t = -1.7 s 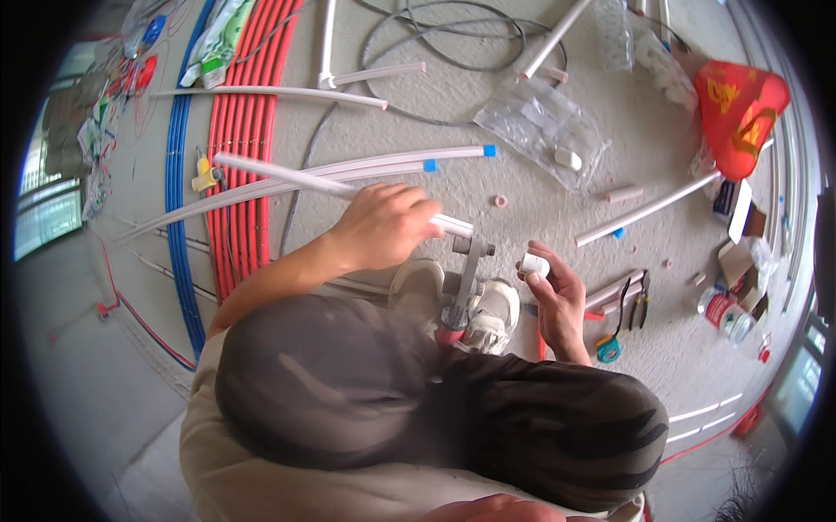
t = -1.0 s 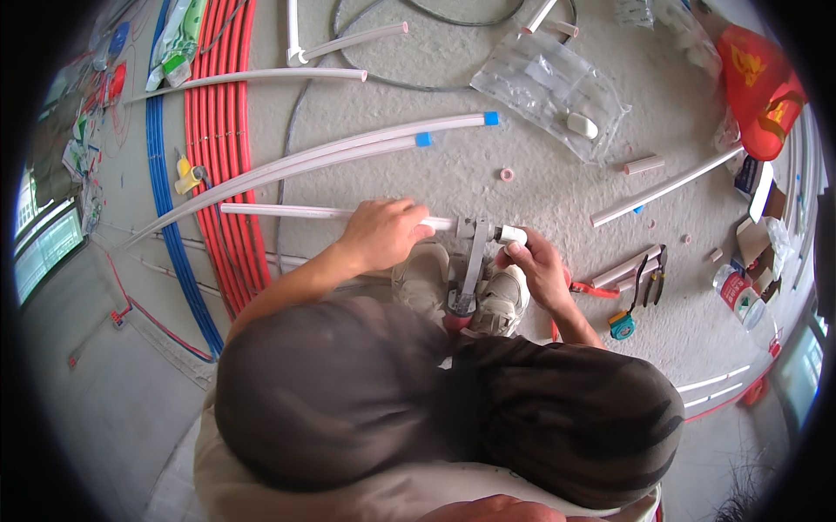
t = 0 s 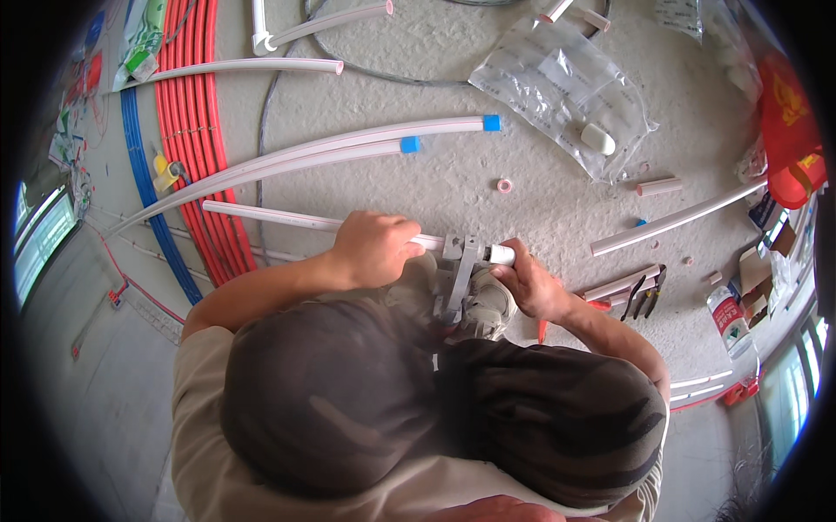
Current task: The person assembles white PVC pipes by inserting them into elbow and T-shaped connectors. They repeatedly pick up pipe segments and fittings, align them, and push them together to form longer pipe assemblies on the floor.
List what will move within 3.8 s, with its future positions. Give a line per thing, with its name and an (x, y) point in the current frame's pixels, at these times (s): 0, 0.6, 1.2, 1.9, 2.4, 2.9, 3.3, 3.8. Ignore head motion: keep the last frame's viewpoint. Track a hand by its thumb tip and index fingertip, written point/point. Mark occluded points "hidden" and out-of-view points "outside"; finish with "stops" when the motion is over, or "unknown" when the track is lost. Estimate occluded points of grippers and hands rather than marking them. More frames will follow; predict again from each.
white pipe with red stripe: (321, 223) (325, 221) (324, 218) (321, 218) (320, 215) (321, 200) stops
white elbow connector: (502, 254) (494, 255) (491, 256) (497, 255) (500, 245) (506, 234) (503, 236) (508, 242)
left hand: (420, 246)/(404, 244) (420, 250)/(408, 244) (424, 249)/(409, 245) (429, 248)/(413, 245) (426, 247)/(418, 235) (424, 231)/(428, 223) (427, 231)/(430, 226) (430, 235)/(433, 231)
right hand: (493, 270)/(498, 254) (484, 271)/(496, 255) (481, 272)/(492, 255) (484, 269)/(496, 255) (489, 258)/(496, 249) (489, 250)/(495, 236) (488, 252)/(497, 239) (494, 257)/(499, 246)

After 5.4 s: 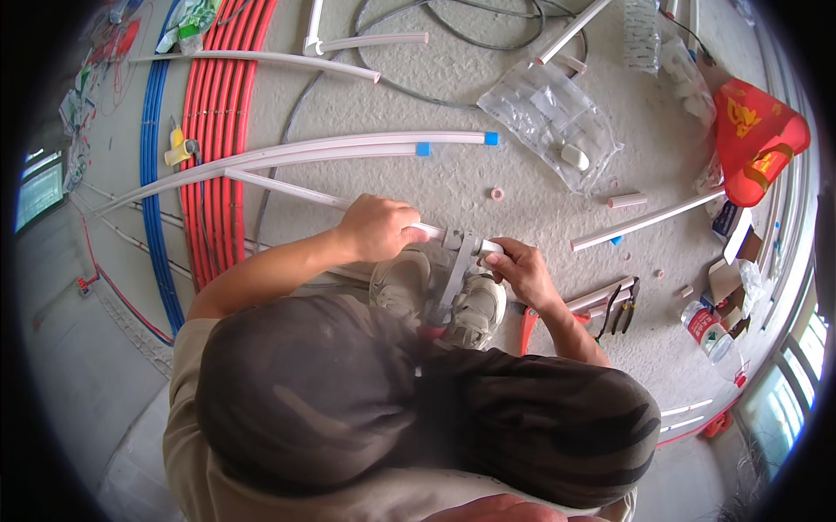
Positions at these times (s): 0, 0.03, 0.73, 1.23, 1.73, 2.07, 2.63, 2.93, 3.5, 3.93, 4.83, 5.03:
white pipe with red stripe: (334, 201) (334, 201) (323, 204) (344, 204) (341, 214) (332, 213) (326, 215) (319, 211) (317, 214) (354, 20) (238, 249) (208, 271)
white elbow connector: (491, 248) (490, 248) (496, 252) (553, 287) (538, 302) (530, 306) (525, 313) (525, 316) (526, 320) (597, 294) (517, 343) (510, 345)
left hand: (425, 238)/(406, 230) (424, 238)/(405, 231) (419, 249)/(411, 225) (461, 267)/(451, 239) (464, 292)/(459, 252) (457, 294)/(452, 262) (458, 305)/(453, 281) (460, 313)/(453, 282) (459, 313)/(460, 281) (321, 489)/(49, 358) (74, 236)/(232, 282) (64, 296)/(226, 311)
right hand: (488, 254)/(484, 253) (488, 253)/(483, 252) (495, 250)/(484, 260) (532, 308)/(545, 267) (499, 322)/(526, 275) (497, 323)/(523, 281) (491, 325)/(520, 288) (490, 328)/(521, 292) (490, 330)/(523, 295) (585, 309)/(581, 271) (457, 342)/(525, 319) (448, 346)/(510, 313)

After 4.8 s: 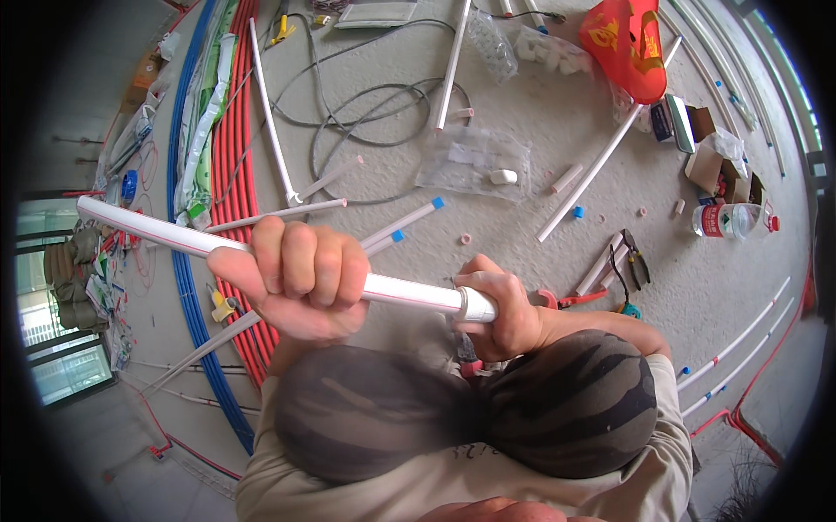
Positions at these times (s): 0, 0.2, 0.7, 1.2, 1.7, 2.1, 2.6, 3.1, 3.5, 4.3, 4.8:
white pipe with red stripe: (274, 262) (264, 264) (270, 243) (269, 233) (363, 159) (344, 168) (326, 182) (360, 165) (364, 163) (310, 211) (305, 210)
white elbow connector: (478, 307) (477, 312) (462, 295) (465, 274) (459, 285) (448, 282) (457, 294) (463, 284) (464, 282) (459, 315) (472, 295)
left hand: (207, 261)/(275, 281) (204, 273)/(272, 288) (230, 219)/(275, 256) (259, 201)/(289, 244) (361, 117)/(384, 171) (325, 127)/(353, 174) (332, 153)/(348, 206) (378, 142)/(383, 184) (393, 144)/(389, 190) (360, 232)/(362, 254) (388, 228)/(380, 250)
right hand: (443, 330)/(461, 281) (439, 337)/(454, 285) (435, 316)/(450, 273) (443, 297)/(452, 262) (467, 282)/(446, 288) (481, 259)/(422, 287) (477, 293)/(441, 302) (486, 268)/(446, 292) (487, 266)/(445, 286) (475, 315)/(441, 299) (479, 272)/(452, 281)

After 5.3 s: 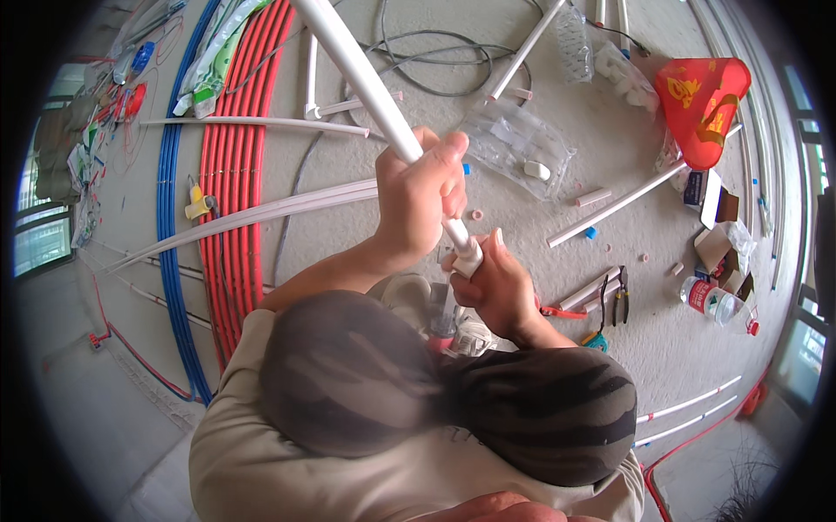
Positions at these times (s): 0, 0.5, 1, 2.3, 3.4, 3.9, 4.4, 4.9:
white pipe with red stripe: (381, 107) (448, 119) (438, 107) (456, 122) (432, 61) (490, 96) (506, 134) (398, 101)
white elbow connector: (468, 257) (466, 260) (456, 258) (484, 284) (485, 231) (501, 269) (495, 323) (487, 318)
left hand: (455, 136)/(437, 167) (495, 175)/(469, 187) (487, 166)/(462, 169) (492, 116)/(486, 139) (481, 86)/(475, 118) (520, 95)/(508, 132) (540, 175)/(519, 202) (424, 98)/(431, 160)
right hand: (485, 241)/(454, 244) (454, 265)/(448, 258) (438, 262)/(439, 260) (449, 292)/(459, 284) (447, 237)/(472, 230) (457, 263)/(481, 265) (464, 306)/(481, 314) (483, 335)/(503, 287)

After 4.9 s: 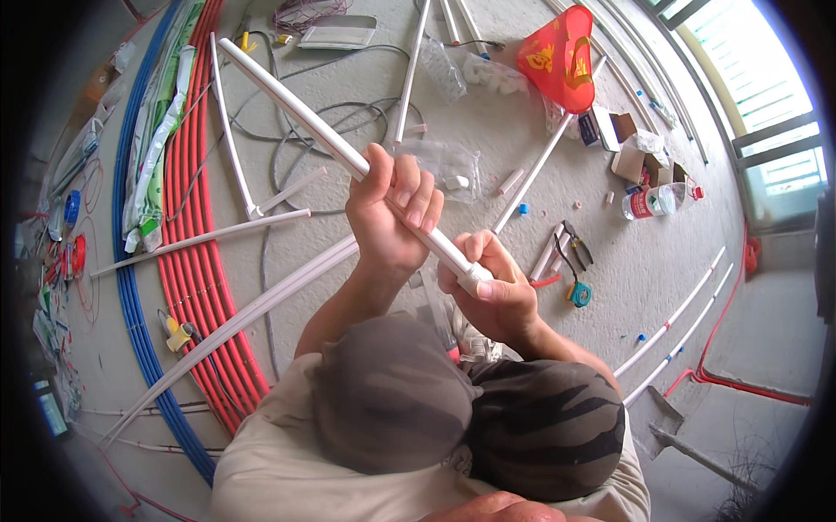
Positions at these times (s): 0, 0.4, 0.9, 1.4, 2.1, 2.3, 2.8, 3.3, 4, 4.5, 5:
white pipe with red stripe: (347, 154) (350, 154) (307, 149) (300, 163) (311, 180) (317, 179) (310, 179) (326, 162) (313, 170) (342, 114) (404, 158)
white elbow connector: (477, 279) (480, 275) (448, 240) (441, 264) (448, 282) (450, 284) (448, 283) (449, 271) (443, 262) (428, 256) (438, 263)
left hand: (364, 145)/(384, 187) (385, 145)/(396, 187) (343, 146)/(364, 170) (320, 157)/(347, 192) (350, 180)/(365, 218) (357, 179)/(368, 219) (360, 178)/(368, 214) (369, 157)/(371, 194) (351, 162)/(360, 190) (423, 196)/(416, 201) (417, 191)/(434, 215)
right hand: (481, 289)/(476, 254) (481, 269)/(481, 253) (440, 245)/(432, 237) (414, 296)/(412, 270) (420, 300)/(435, 292) (422, 301)/(434, 293) (423, 306)/(433, 295) (422, 303)/(439, 244) (414, 286)/(433, 246) (409, 268)/(414, 259) (423, 257)/(416, 277)

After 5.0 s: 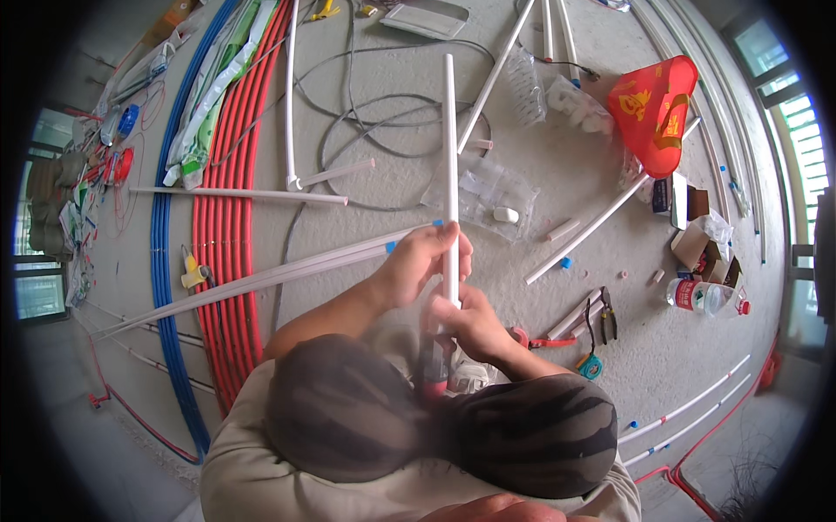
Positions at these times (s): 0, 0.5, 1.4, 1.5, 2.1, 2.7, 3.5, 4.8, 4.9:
white pipe with red stripe: (451, 183) (415, 169) (303, 202) (299, 196) (370, 149) (322, 118) (227, 149) (394, 318) (392, 320)
white elbow connector: (451, 305) (458, 313) (459, 302) (455, 295) (425, 337) (430, 262) (369, 245) (241, 288) (241, 285)
white pipe: (617, 204) (617, 204) (617, 204) (617, 204) (636, 208) (397, 173) (332, 198) (429, 262) (428, 264)
left hand: (454, 223)/(465, 252) (445, 223)/(448, 234) (383, 220)/(387, 255) (382, 215)/(384, 251) (422, 237)/(410, 265) (420, 193)/(425, 180) (335, 191)/(336, 179) (318, 305)/(324, 307) (315, 307)/(320, 308)
right hand: (436, 297)/(425, 310) (485, 265)/(433, 298) (466, 268)/(457, 266) (476, 260)/(475, 252) (581, 233)/(576, 244) (497, 271)/(451, 289) (498, 270)/(482, 259) (654, 187)/(647, 187) (658, 195)/(653, 194)

